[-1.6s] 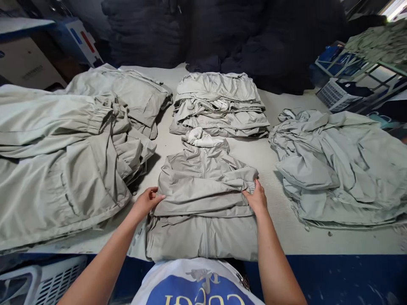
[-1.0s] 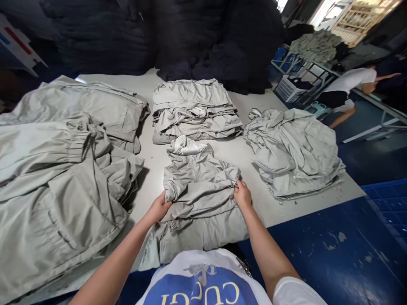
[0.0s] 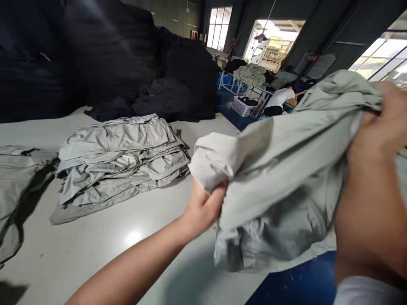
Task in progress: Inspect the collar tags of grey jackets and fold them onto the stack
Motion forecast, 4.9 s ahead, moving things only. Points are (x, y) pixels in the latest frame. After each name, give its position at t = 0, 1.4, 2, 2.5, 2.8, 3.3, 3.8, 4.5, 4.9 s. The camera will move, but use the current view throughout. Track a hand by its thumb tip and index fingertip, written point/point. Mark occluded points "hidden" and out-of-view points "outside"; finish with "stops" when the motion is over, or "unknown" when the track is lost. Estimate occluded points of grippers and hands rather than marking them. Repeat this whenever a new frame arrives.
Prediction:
grey hooded jacket: (283, 174) hidden (244, 155) stops
grey hooded jacket: (114, 140) (114, 140) (114, 140) (123, 133) (108, 135) (112, 221) (107, 254) outside outside
left hand: (223, 176)/(225, 163) (174, 195)/(180, 183) (94, 157)/(97, 148) (89, 147)/(94, 148) (71, 162)/(77, 165) outside outside outside outside

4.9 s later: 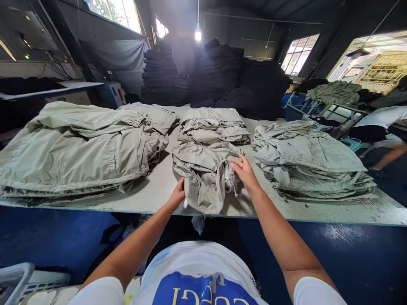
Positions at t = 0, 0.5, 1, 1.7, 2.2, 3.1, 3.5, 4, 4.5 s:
grey hooded jacket: (207, 174) (208, 176) (211, 182) (207, 198) (209, 193) (207, 199) stops
left hand: (195, 188)/(192, 177) (188, 179)/(190, 179) (144, 206)/(144, 204) (193, 198)/(196, 190) (159, 163)/(153, 158) (194, 169)/(195, 162) (195, 181)/(197, 174) (203, 177)/(203, 173) (202, 171)/(202, 172)
right hand: (230, 164)/(236, 153) (225, 185)/(222, 183) (281, 191)/(274, 188) (214, 200)/(212, 191) (263, 163)/(263, 158) (214, 166)/(213, 159) (214, 177)/(216, 171) (216, 170)/(209, 166) (208, 167)/(203, 165)

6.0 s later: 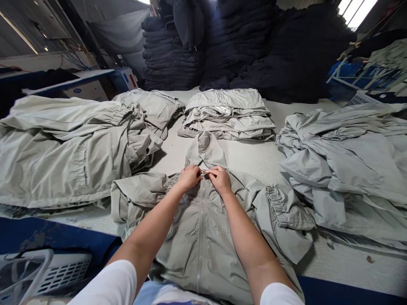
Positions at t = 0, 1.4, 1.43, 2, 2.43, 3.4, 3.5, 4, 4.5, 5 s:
grey hooded jacket: (203, 222) (204, 223) (204, 223) (205, 220) (208, 215) (206, 222) (199, 230) (203, 225) (205, 224) (200, 229)
left hand: (201, 177)/(201, 174) (204, 178)/(202, 176) (203, 177)/(202, 175) (198, 200)/(197, 183) (195, 182)/(195, 170) (177, 204)/(182, 193) (169, 196)/(174, 186) (161, 183)/(167, 175) (163, 163)/(170, 160) (186, 246)/(202, 243)
right hand: (209, 173)/(205, 170) (212, 174)/(210, 175) (212, 174)/(211, 174) (214, 176)/(213, 167) (214, 183)/(220, 172) (300, 174)/(301, 169) (289, 169)/(290, 160) (223, 197)/(225, 186) (227, 198)/(227, 189) (196, 231)/(196, 207)

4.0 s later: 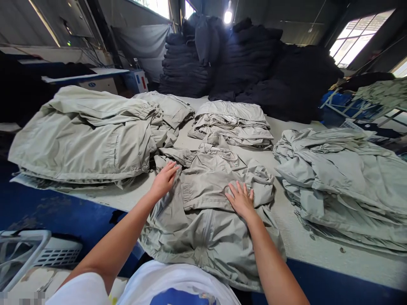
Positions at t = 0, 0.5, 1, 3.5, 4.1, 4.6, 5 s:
grey hooded jacket: (209, 212) (210, 211) (213, 206) (109, 124) (115, 131) stops
left hand: (175, 173)/(180, 168) (178, 157)/(183, 155) (200, 219)/(215, 215) (106, 89)/(102, 84) (130, 105)/(128, 102) (137, 104)/(139, 102) (136, 107)/(139, 106)
right hand: (226, 192)/(228, 183) (230, 193)/(230, 186) (216, 200)/(214, 187) (126, 98)/(128, 89) (141, 107)/(144, 107) (171, 120)/(181, 121) (176, 115)/(179, 117)

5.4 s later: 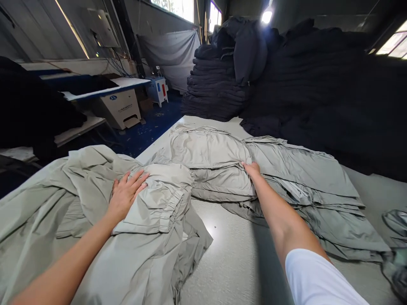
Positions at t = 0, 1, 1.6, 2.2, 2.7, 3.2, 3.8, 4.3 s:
grey hooded jacket: (203, 152) (365, 270) outside hidden hidden hidden hidden hidden
left hand: (143, 184)/(149, 175) (232, 290)/(225, 241) outside outside outside outside outside outside
right hand: (240, 161)/(245, 161) outside outside outside outside outside outside outside

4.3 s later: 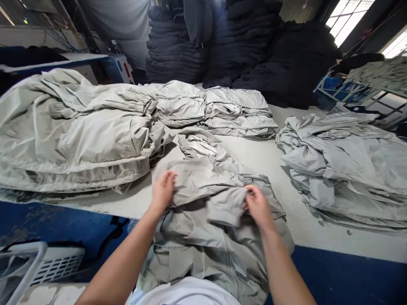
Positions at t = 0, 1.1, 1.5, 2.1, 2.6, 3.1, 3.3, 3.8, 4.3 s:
grey hooded jacket: (210, 216) (215, 212) (214, 222) (212, 210) (214, 204) stops
left hand: (173, 175)/(176, 177) (196, 198)/(195, 184) (207, 193)/(209, 179) (213, 166)/(215, 161) (212, 169)/(214, 166) (212, 167)/(215, 166) (213, 165)/(214, 165) (213, 162)/(212, 165) (210, 159)/(209, 163)
right hand: (246, 193)/(242, 190) (239, 194)/(239, 189) (222, 192)/(220, 181) (217, 164)/(217, 163) (217, 167)/(216, 165) (218, 165)/(216, 167) (218, 163)/(217, 166) (218, 163)/(215, 166) (214, 181)/(215, 183)

